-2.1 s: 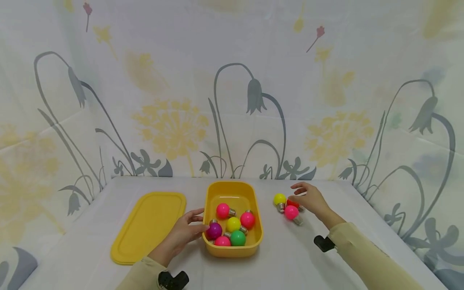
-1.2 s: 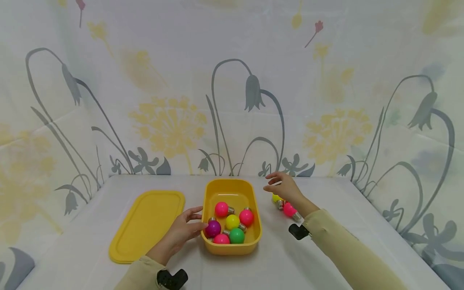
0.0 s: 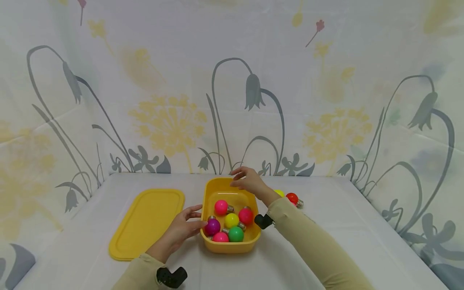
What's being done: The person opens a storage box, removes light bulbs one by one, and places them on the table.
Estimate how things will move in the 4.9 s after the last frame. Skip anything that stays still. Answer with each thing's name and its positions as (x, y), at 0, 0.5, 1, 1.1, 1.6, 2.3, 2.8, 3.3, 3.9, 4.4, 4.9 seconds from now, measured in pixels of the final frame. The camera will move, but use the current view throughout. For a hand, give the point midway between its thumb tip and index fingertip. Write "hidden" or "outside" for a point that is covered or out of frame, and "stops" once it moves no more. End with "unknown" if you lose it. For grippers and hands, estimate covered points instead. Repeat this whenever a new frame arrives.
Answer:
pink light bulb: (221, 207) (221, 207) (222, 210) (222, 209) (223, 200) (233, 192) (244, 192) (254, 193) (264, 196) (274, 198) (284, 199)
right hand: (233, 180) (222, 194) (222, 207) (222, 208) (223, 198) (234, 190) (243, 190) (253, 190) (264, 193) (274, 194) (283, 196)

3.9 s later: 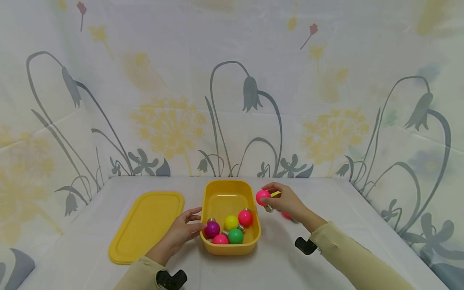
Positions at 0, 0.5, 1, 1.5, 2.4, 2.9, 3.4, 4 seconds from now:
pink light bulb: (263, 197) (273, 199) (283, 200) (290, 204) (304, 209) stops
right hand: (263, 194) (273, 196) (282, 197) (290, 199) (303, 205) (302, 207) (301, 207) (303, 200)

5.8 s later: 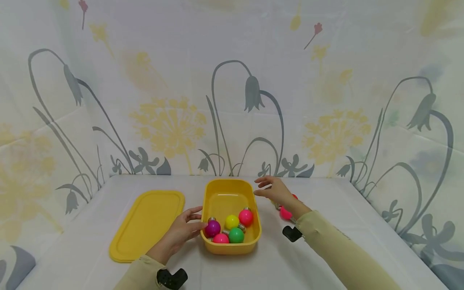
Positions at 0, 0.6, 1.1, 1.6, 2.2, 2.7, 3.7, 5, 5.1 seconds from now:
purple light bulb: (212, 227) (212, 227) (212, 227) (212, 227) (212, 228) (215, 218) (240, 202) (266, 206) (267, 207)
right hand: (256, 187) (239, 182) (223, 188) (216, 210) (214, 226) (217, 218) (241, 201) (267, 204) (268, 205)

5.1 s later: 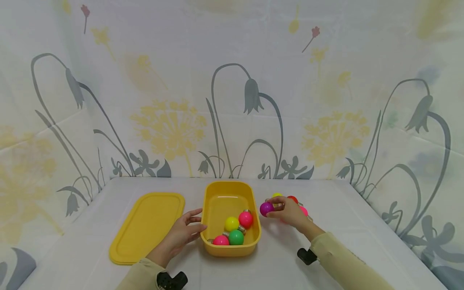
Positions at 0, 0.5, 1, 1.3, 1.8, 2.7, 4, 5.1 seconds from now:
yellow light bulb: (232, 224) (232, 224) (232, 224) (232, 224) (232, 224) (232, 224) (230, 223) (237, 206)
right hand: (268, 207) (271, 214) (276, 212) (277, 207) (268, 198) (240, 196) (233, 223) (239, 204)

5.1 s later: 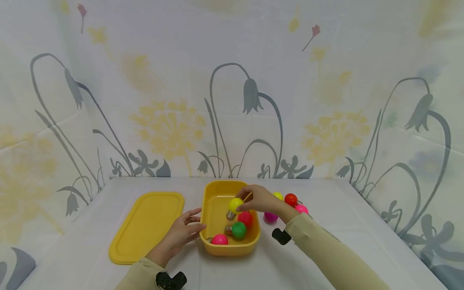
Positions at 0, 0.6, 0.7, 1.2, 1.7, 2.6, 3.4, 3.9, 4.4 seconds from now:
yellow light bulb: (236, 206) (251, 205) (254, 207) (275, 209) (298, 212) (322, 211) (316, 214) stops
right hand: (238, 204) (255, 205) (258, 206) (276, 208) (300, 209) (325, 209) (320, 211) (322, 206) (316, 195)

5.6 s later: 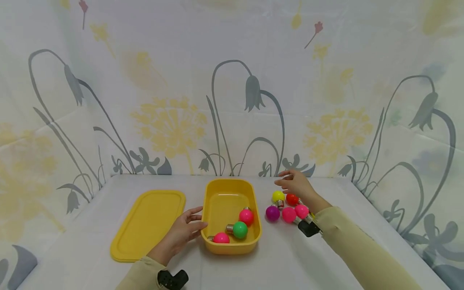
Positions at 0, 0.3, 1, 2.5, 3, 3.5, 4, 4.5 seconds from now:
pink light bulb: (246, 216) (246, 216) (246, 216) (227, 195) (214, 220) (213, 217) (215, 202) (229, 199)
right hand: (278, 178) (266, 178) (239, 179) (232, 195) (219, 213) (218, 215) (221, 204) (234, 201)

